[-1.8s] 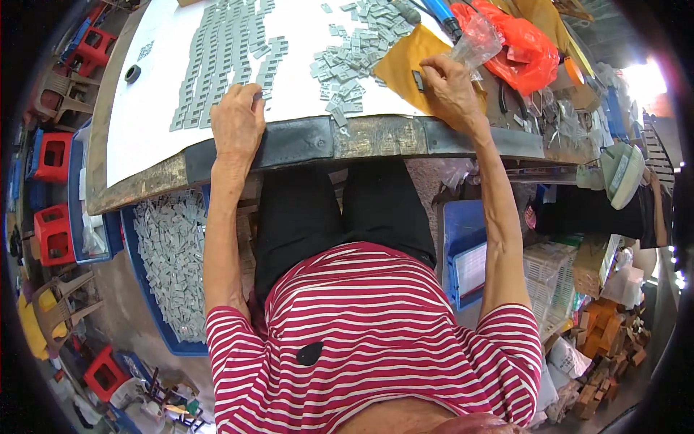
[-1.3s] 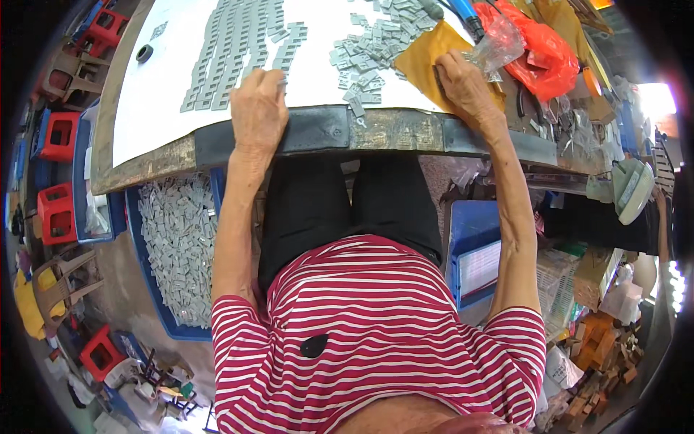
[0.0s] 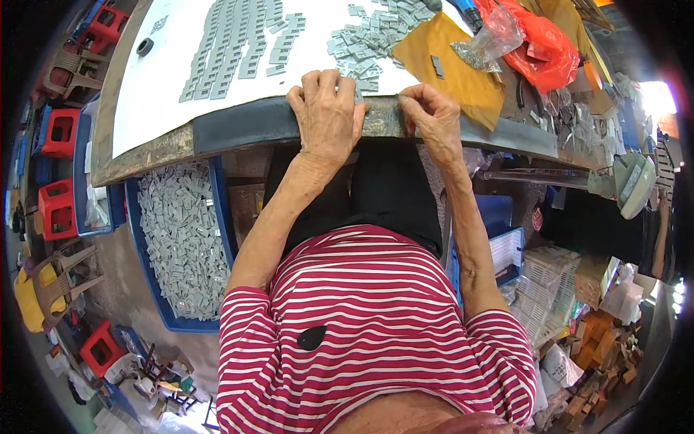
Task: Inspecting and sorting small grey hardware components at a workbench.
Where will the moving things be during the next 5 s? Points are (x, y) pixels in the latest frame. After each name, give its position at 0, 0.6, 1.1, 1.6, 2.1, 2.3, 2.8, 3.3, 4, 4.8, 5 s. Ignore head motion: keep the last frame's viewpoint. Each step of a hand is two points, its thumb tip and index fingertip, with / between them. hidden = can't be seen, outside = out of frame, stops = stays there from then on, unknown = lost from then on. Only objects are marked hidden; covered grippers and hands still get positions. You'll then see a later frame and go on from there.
small grey rectangular component: (358, 98) (368, 106) (377, 114) (374, 117) (371, 119) (373, 119) (370, 118) (325, 99) (277, 83) (278, 81) (279, 72)
left hand: (361, 107)/(353, 89) (368, 98)/(376, 86) (366, 110)/(372, 105) (366, 114)/(372, 109) (365, 122)/(372, 113) (367, 122)/(371, 107) (366, 125)/(367, 109) (321, 105)/(319, 92) (275, 82)/(271, 72) (271, 76)/(271, 72) (273, 73)/(272, 70)
right hand: (402, 99)/(401, 101) (406, 101)/(404, 104) (390, 117)/(389, 122) (382, 124)/(381, 124) (385, 118)/(383, 117) (387, 116)/(384, 116) (381, 115)/(379, 115) (377, 102)/(367, 102) unknown

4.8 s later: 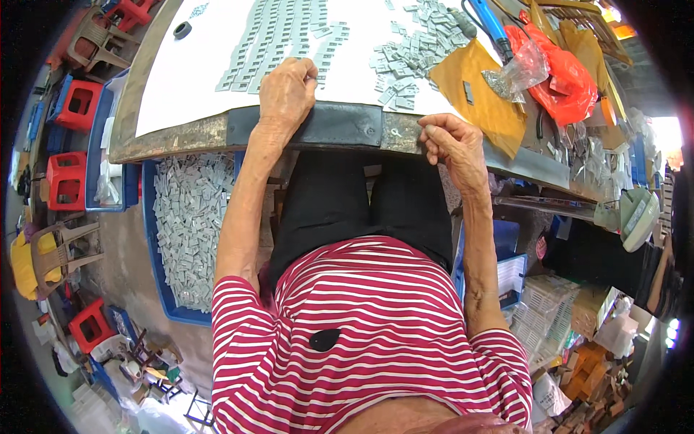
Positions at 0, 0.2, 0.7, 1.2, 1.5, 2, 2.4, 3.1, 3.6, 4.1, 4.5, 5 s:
small grey rectangular component: hidden hidden hidden (385, 92) (382, 87) (384, 92) (383, 100) (395, 120) (404, 128) (406, 134) (409, 141) (409, 140)
left hand: (311, 80)/(311, 76) (313, 77)/(313, 74) (382, 95)/(381, 86) (384, 96)/(386, 84) (384, 94)/(386, 81) (382, 93)/(381, 84) (373, 94)/(374, 93) (393, 115)/(396, 107) (397, 134)/(403, 119) (393, 136)/(401, 130) (395, 148)/(404, 142) (400, 146)/(408, 131)
right hand: (430, 128)/(422, 124) (432, 127)/(423, 123) (432, 127)/(424, 124) (467, 101)/(460, 98) (477, 84)/(474, 81) (472, 88)/(472, 83) (470, 84)/(473, 82) (432, 110)/(430, 110) (420, 128)/(418, 128) (424, 136)/(420, 132) (420, 143)/(418, 139) (419, 140)/(417, 138)

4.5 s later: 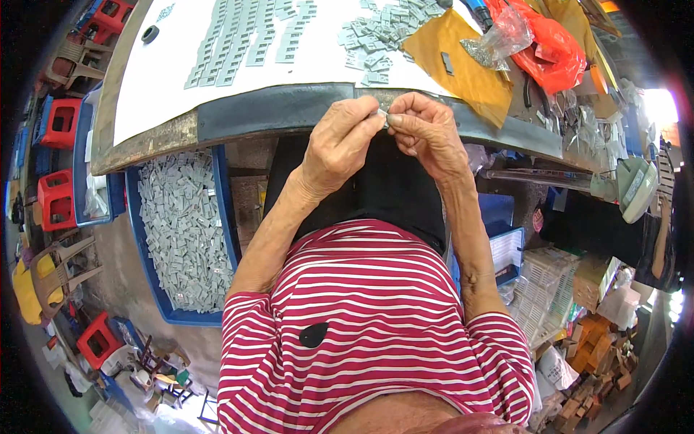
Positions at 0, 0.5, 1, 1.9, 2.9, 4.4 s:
small grey rectangular component: (383, 115) (383, 114) (384, 113) (382, 105) outside hidden
left hand: (369, 124)/(377, 116) (374, 121)/(380, 105) (376, 123)/(376, 108) (369, 113)/(371, 99) outside outside
right hand: (395, 116)/(393, 113) (395, 113)/(393, 112) (400, 108)/(393, 108) (396, 102)/(389, 99) (415, 111)/(407, 109) (419, 123)/(409, 122)

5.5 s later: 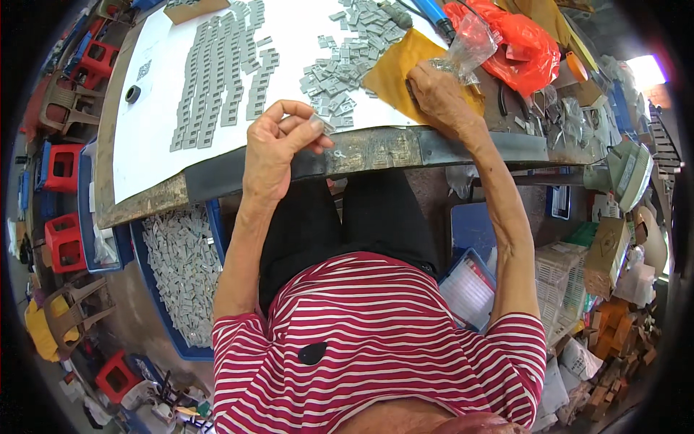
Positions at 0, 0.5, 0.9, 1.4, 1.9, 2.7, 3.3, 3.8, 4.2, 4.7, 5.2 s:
small grey rectangular component: (323, 124) (332, 145) (336, 150) (339, 151) (337, 159) (327, 151) (335, 152) (334, 153) (335, 155) (327, 142) (284, 105)
left hand: (317, 123)/(312, 113) (330, 144)/(333, 133) (334, 148)/(335, 141) (337, 152)/(339, 145) (336, 151)/(335, 149) (323, 145)/(332, 138) (331, 148)/(333, 141) (332, 149)/(334, 143) (333, 149)/(337, 144) (329, 145)/(327, 130) (284, 105)/(281, 99)
right hand: (414, 80)/(415, 79) (417, 80)/(419, 77) (419, 81)/(420, 76) (424, 83)/(426, 77) (413, 89)/(411, 92) (370, 120)/(368, 118) (357, 141)/(357, 137) (353, 144)/(352, 140) (351, 143)/(346, 142) (352, 130)/(346, 130) (368, 135)/(361, 133)

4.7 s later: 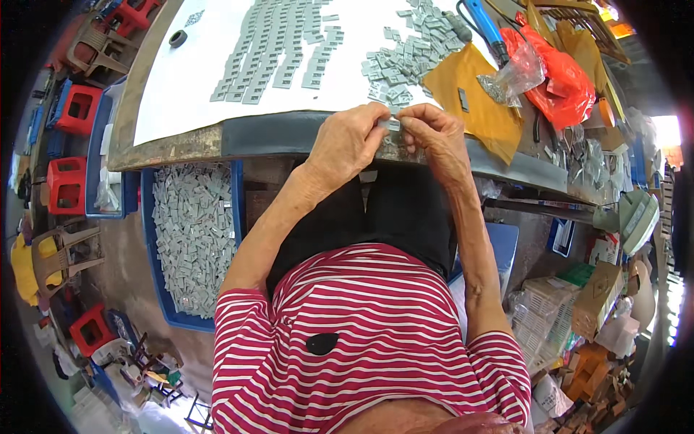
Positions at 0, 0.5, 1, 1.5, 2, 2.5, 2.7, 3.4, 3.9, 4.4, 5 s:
small grey rectangular component: (389, 124) (347, 80) (339, 81) (331, 81) stops
left hand: (383, 129)/(384, 115) (341, 82)/(339, 76) (346, 76)/(349, 69) (382, 75)/(380, 68) (387, 77)/(383, 72) (387, 99)/(392, 95) (391, 122)/(405, 112) (393, 132)/(400, 123) (401, 125)/(401, 119) (414, 135)/(419, 122) (402, 127)/(402, 126)
right hand: (407, 121)/(400, 119) (420, 129)/(412, 126) (429, 135)/(421, 132) unknown

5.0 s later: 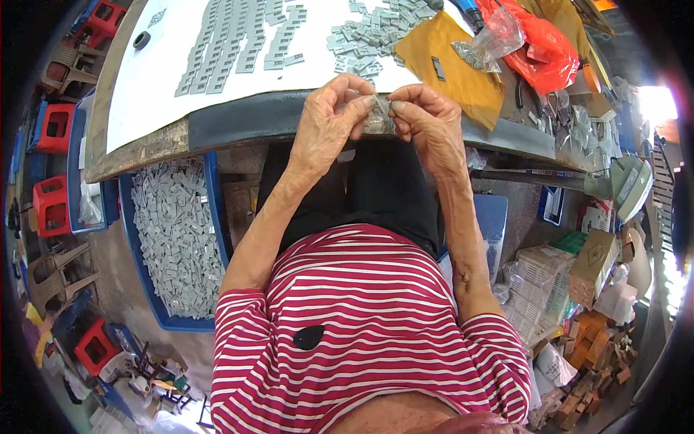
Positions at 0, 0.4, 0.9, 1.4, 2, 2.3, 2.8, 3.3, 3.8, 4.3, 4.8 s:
small grey rectangular component: (382, 105) (380, 113) (378, 120) (374, 121) (375, 120) (376, 121) (376, 119) (375, 122) (378, 119) (378, 116) (375, 99)
left hand: (371, 98)/(372, 97) (376, 114)/(376, 109) (370, 115)/(375, 112) (368, 116)/(374, 110) (369, 111)/(372, 108) (370, 113)/(373, 108) (369, 113)/(373, 109) (371, 116)/(373, 113) (369, 112)/(374, 108) (372, 117)/(375, 112) (368, 105)/(367, 90)
right hand: (398, 104)/(392, 99) (393, 112)/(388, 107) (389, 120)/(386, 113) (387, 121)/(383, 117) (385, 118)/(380, 116) (386, 118)/(381, 115) (386, 123)/(384, 119) (384, 124)/(381, 122) (391, 115)/(384, 114) (388, 109)/(385, 110) (394, 95)/(385, 95)

